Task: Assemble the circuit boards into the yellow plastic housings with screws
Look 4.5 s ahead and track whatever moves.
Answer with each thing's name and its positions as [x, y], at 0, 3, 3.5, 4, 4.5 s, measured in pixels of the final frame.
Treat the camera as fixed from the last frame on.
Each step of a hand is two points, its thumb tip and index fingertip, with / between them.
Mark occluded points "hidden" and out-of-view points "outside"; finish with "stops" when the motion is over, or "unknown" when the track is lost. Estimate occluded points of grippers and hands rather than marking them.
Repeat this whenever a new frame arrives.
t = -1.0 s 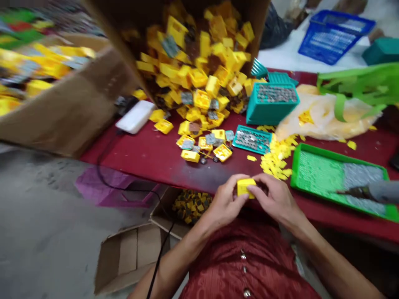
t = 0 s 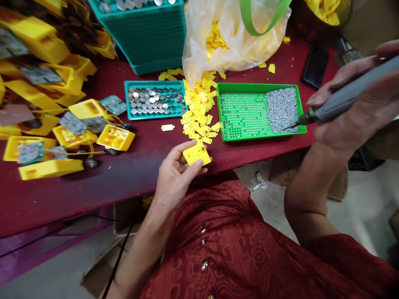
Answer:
closed yellow plastic housing: [196, 154] [221, 165] [169, 212] hidden hidden
grey electric screwdriver: [355, 93] [309, 144] [280, 117] stops
open yellow plastic housing: [116, 138] [116, 138] [116, 138] [116, 138] [77, 149]
left hand: [206, 159]/[195, 145] [219, 163]/[227, 157] [167, 216]/[178, 210] [123, 151]/[109, 143] [83, 158]/[66, 135]
right hand: [394, 61]/[360, 54] [214, 146]/[238, 156] unknown

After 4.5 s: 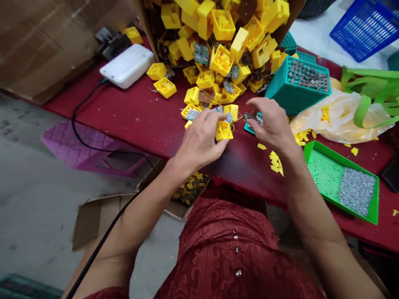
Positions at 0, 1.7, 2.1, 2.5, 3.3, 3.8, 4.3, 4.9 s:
open yellow plastic housing: [224, 130] [188, 146] [180, 153] [184, 151] [220, 161] [221, 169] [230, 169] [231, 166]
open yellow plastic housing: [231, 112] [231, 112] [234, 134] stops
circuit board with wired speaker: hidden [204, 156] [204, 156] [204, 156] [204, 156] [232, 164] [229, 156] [225, 150]
left hand: [223, 136]/[226, 121] [194, 160]/[193, 133] [190, 166]/[182, 141] [196, 163]/[188, 138] [228, 174]/[221, 151] [217, 157]/[219, 160] [223, 164]/[237, 159] [235, 170]/[234, 155]
right hand: [247, 121]/[241, 113] [238, 137]/[228, 133] [224, 131]/[219, 126] [219, 150]/[213, 146] [253, 171]/[247, 167] [248, 162]/[243, 159] [244, 144]/[239, 144] [237, 172]/[233, 172]

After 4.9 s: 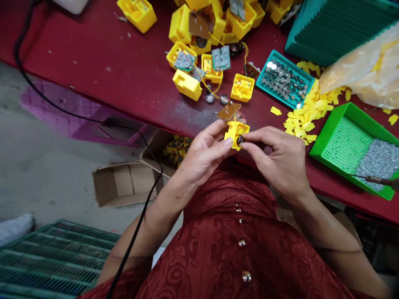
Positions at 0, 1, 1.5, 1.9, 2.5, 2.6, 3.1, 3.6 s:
open yellow plastic housing: [237, 135] [242, 140] [247, 150] [249, 158] [243, 156] [243, 154] [234, 141] [240, 144]
circuit board with wired speaker: [229, 111] [237, 120] [249, 127] [257, 129] [258, 127] [263, 120] [242, 153] [238, 160]
left hand: [241, 138]/[241, 120] [255, 143]/[241, 128] [265, 155]/[251, 137] [266, 167]/[258, 144] [260, 164]/[254, 141] [261, 160]/[253, 140] [236, 149]/[238, 127] [246, 151]/[246, 130]
right hand: [244, 142]/[239, 142] [258, 145]/[249, 145] [270, 134]/[262, 126] [258, 129]/[258, 122] [254, 133]/[252, 124] [260, 121]/[257, 120] [249, 156]/[242, 154] [253, 161]/[238, 159]

